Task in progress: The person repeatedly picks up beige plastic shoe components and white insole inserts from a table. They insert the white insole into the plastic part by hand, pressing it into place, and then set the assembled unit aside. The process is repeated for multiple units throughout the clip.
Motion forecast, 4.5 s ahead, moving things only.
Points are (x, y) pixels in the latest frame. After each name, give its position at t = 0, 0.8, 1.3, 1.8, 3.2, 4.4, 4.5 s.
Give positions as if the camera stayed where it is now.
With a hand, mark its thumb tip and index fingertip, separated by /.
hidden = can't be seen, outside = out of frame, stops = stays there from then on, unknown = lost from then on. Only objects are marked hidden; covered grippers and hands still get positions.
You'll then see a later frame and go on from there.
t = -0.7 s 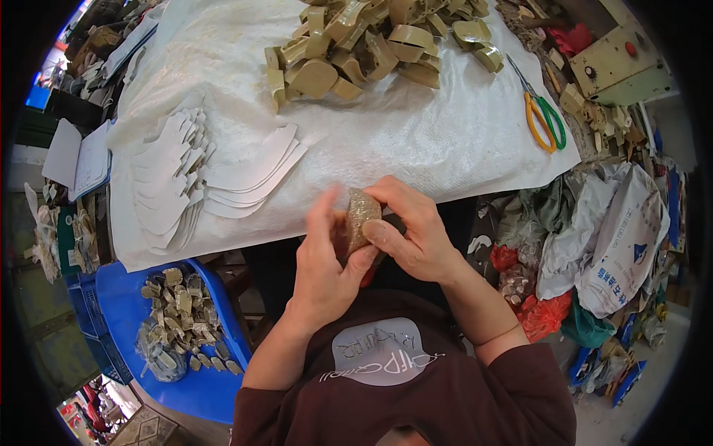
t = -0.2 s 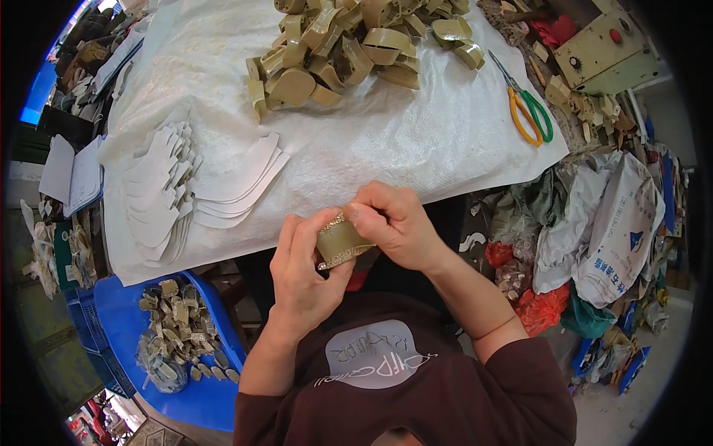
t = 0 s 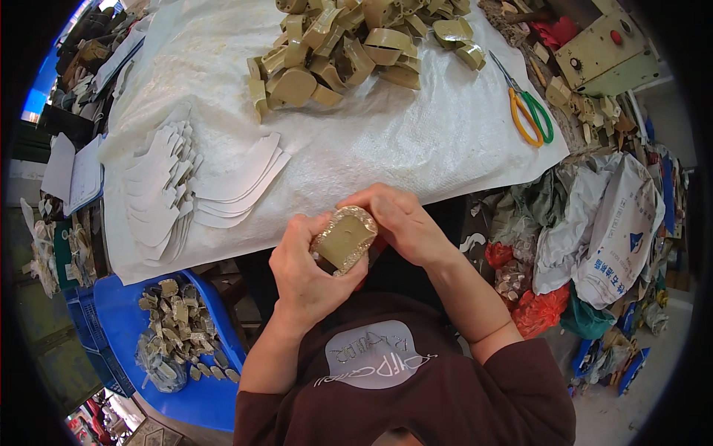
beige plastic heel with glittery cover: (344, 239) (310, 237) hidden hidden hidden hidden hidden
curved white insole insert: (241, 174) (241, 174) (241, 174) (235, 179) (285, 216) (291, 240) (293, 238)
beige plastic heel block: hidden hidden hidden hidden (440, 114) (327, 241) (328, 239)
left hand: (358, 246)/(328, 218) (321, 238)/(288, 223) (151, 325)/(130, 322) (262, 218)/(253, 196) (271, 216)/(296, 192) (287, 247)/(301, 213) (287, 247)/(298, 212)
right hand: (357, 204)/(344, 212) (322, 230)/(309, 201) (263, 179)/(254, 169) (262, 163)/(263, 162) (447, 118)/(446, 101) (336, 233)/(334, 223) (336, 234)/(335, 223)

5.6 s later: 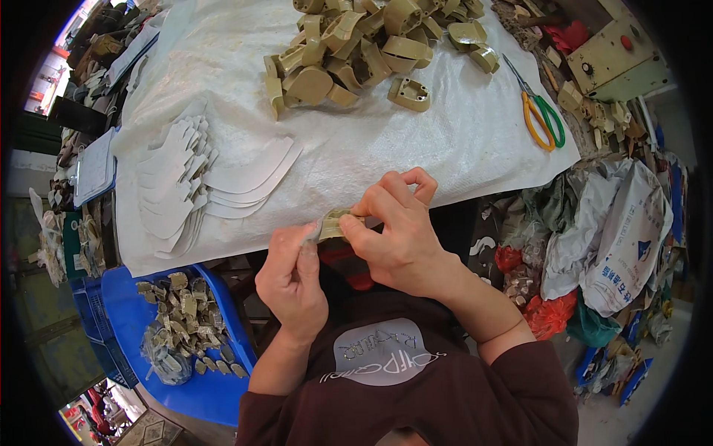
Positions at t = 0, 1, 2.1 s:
curved white insole insert: (317, 229) (334, 236) (332, 231)
beige plastic heel block: (338, 224) (346, 246) (352, 239)
left hand: (307, 241)/(311, 222) (354, 253)/(339, 251) (347, 257)/(346, 256)
right hand: (358, 242)/(346, 230) (358, 258)/(349, 245) (374, 238)/(352, 223)

